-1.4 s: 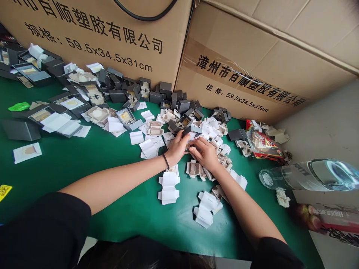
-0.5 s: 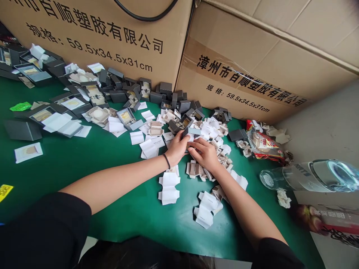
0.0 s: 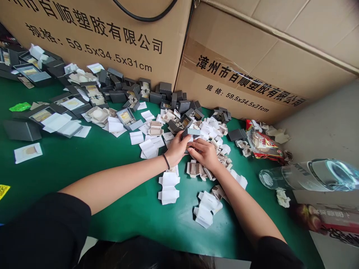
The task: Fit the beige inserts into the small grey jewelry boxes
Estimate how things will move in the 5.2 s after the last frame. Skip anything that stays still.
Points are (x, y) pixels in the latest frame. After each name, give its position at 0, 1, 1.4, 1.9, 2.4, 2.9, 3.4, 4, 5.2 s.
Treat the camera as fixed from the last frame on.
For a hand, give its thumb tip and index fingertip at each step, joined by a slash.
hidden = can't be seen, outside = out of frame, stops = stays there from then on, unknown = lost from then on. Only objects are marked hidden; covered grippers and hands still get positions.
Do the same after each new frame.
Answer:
small grey jewelry box: (191, 137) (191, 138) (192, 137) (192, 139) (195, 144) (195, 144) (202, 145) (190, 140) (193, 145)
left hand: (192, 136)/(190, 136) (190, 135)/(189, 134) (191, 135)/(190, 133) (191, 133)/(193, 132) (198, 138)/(198, 137) (196, 137)/(197, 136) (201, 145)/(203, 142) (188, 133)/(188, 134) (194, 138)/(197, 136)
right hand: (189, 149)/(187, 146) (192, 146)/(190, 138) (195, 145)/(191, 138) (205, 145)/(205, 135) (206, 145)/(202, 142) (204, 143)/(200, 141) (207, 143)/(213, 142) (199, 140)/(194, 137) (204, 143)/(200, 134)

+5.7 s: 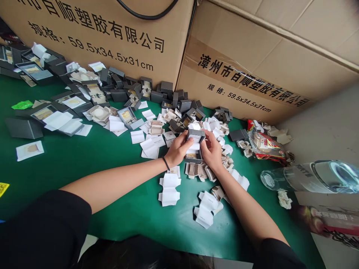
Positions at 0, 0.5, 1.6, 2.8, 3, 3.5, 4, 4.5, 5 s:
small grey jewelry box: (195, 146) (195, 146) (196, 148) (189, 138) (189, 138) (190, 139) (193, 143) stops
left hand: (194, 139)/(197, 137) (194, 138)/(197, 136) (198, 141)/(202, 137) (188, 131)/(192, 130) (188, 131)/(194, 130) (189, 133)/(192, 132) (193, 137)/(195, 136) (192, 134)/(194, 133) (194, 134)/(195, 135)

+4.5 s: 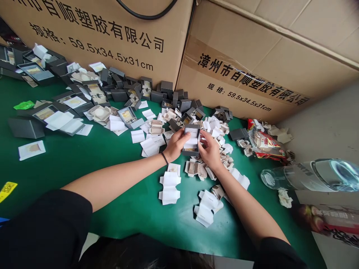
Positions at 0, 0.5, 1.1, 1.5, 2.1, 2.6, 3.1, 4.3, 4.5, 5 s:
small grey jewelry box: (191, 140) (193, 140) (190, 139) (190, 140) (190, 140) (190, 141) (187, 133) (186, 135) stops
left hand: (192, 134)/(194, 133) (193, 133)/(194, 134) (190, 132)/(189, 132) (191, 134)/(193, 131) (191, 134)/(193, 133) (190, 134)/(190, 133) (191, 130)/(191, 123) (185, 133)/(191, 125) (185, 134)/(191, 129) (188, 132)/(191, 130)

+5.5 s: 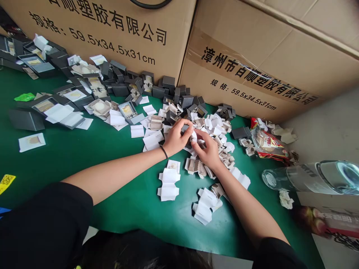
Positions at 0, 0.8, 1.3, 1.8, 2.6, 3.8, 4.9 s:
folded white-beige cardboard insert: (194, 137) (192, 136) (193, 136) (191, 139) (190, 139) (186, 134) (190, 140)
left hand: (192, 127)/(192, 127) (190, 126)/(190, 126) (190, 125)/(191, 126) (190, 125)/(190, 126) (190, 125)/(191, 127) (183, 117)/(185, 123) (193, 127)/(191, 130)
right hand: (193, 143)/(194, 131) (192, 143)/(192, 131) (192, 143)/(194, 131) (190, 144)/(191, 133) (190, 144)/(190, 133) (189, 147)/(188, 138) (190, 144)/(191, 139)

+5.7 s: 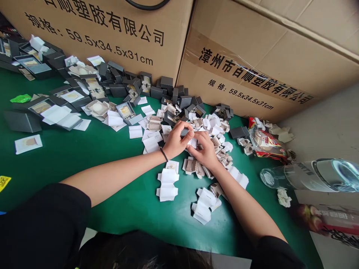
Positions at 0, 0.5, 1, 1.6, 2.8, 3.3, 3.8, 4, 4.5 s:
small grey jewelry box: (186, 136) (186, 136) (187, 136) (187, 136) (185, 135) (186, 134) (183, 133) (183, 133) (190, 144)
left hand: (194, 132)/(191, 132) (195, 132)/(192, 133) (197, 136)/(194, 134) (195, 134)/(192, 132) (193, 129)/(190, 131) (193, 130)/(191, 127) (188, 126)/(187, 126) (189, 127)/(187, 127) (198, 155)/(198, 140)
right hand: (188, 145)/(188, 137) (189, 145)/(188, 139) (189, 145)/(187, 143) (186, 146)/(185, 142) (186, 146)/(184, 144) (187, 145)/(184, 147) (187, 146)/(182, 139) (186, 148)/(180, 142) (192, 141)/(190, 140)

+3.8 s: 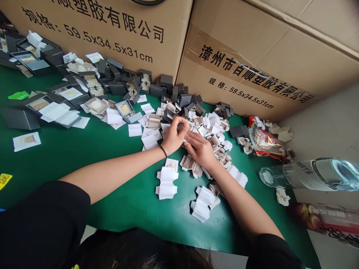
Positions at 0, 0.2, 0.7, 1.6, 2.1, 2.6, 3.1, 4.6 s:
small grey jewelry box: (182, 132) (183, 132) (190, 142) (189, 131) (188, 126) (189, 130) (190, 130) (203, 129)
left hand: (188, 125)/(186, 125) (189, 125)/(187, 126) (198, 153)/(198, 139) (194, 132)/(194, 125) (192, 126)/(189, 127) (193, 130)/(198, 124) (192, 131)/(197, 129) (198, 145)/(206, 130)
right hand: (186, 145)/(181, 138) (186, 146)/(180, 140) (192, 140)/(189, 139) (198, 134)/(197, 131) (195, 133)/(195, 130) (195, 133)/(195, 133) (195, 133)/(194, 133) (200, 135)/(197, 132)

